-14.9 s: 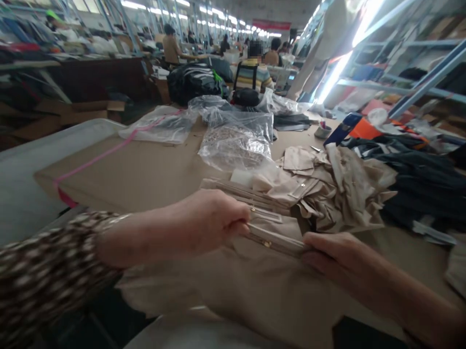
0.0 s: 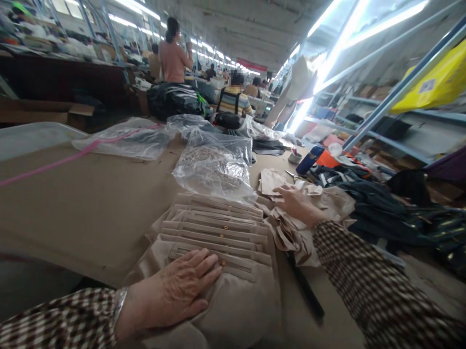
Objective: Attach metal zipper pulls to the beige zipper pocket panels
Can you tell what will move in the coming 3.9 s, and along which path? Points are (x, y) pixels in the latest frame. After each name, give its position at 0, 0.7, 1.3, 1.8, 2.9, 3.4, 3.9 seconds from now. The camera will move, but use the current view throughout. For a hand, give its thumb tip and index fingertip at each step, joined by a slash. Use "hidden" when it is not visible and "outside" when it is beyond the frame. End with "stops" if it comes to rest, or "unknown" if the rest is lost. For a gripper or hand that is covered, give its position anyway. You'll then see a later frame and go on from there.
beige zipper pocket panel: (280, 189) (294, 188) (251, 226) (273, 233) (290, 210) (262, 321) outside
left hand: (199, 302)/(223, 274) (240, 238)/(239, 243) (248, 209)/(253, 220) (243, 208)/(251, 209) (269, 230)/(285, 218) (237, 315)/(243, 314) outside
right hand: (273, 204)/(270, 195) (320, 187)/(306, 184) (255, 250)/(245, 248) (333, 227)/(328, 224) unknown

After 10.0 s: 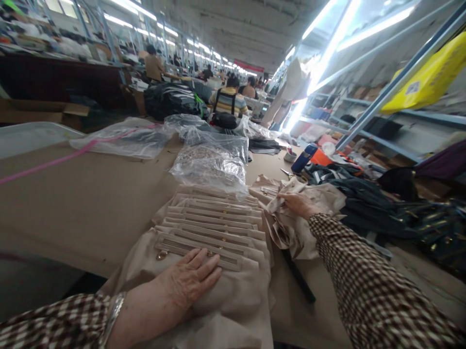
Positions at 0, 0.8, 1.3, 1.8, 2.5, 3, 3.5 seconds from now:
beige zipper pocket panel: (306, 208) (300, 229) (280, 298) outside (216, 305) (210, 302) (210, 302)
left hand: (185, 306)/(219, 274) (246, 225)/(250, 230) (230, 213)/(230, 218) (162, 315)/(153, 329) (198, 302)/(218, 292) (181, 294)/(215, 290) (184, 293)/(216, 290)

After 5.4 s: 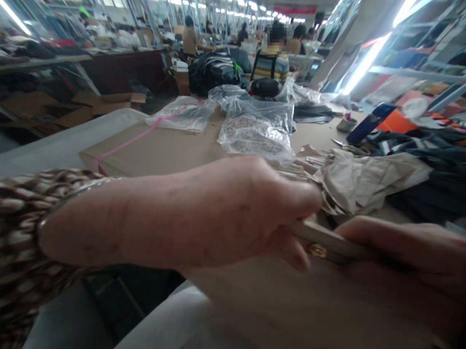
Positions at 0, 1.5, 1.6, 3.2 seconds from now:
beige zipper pocket panel: (299, 296) (250, 243) (245, 246) (250, 243)
left hand: (296, 236)/(281, 228) (246, 238)/(256, 226) (244, 242)/(257, 226) unknown
right hand: (325, 271)/(320, 269) (279, 269)/(279, 258) (267, 258)/(261, 256) unknown

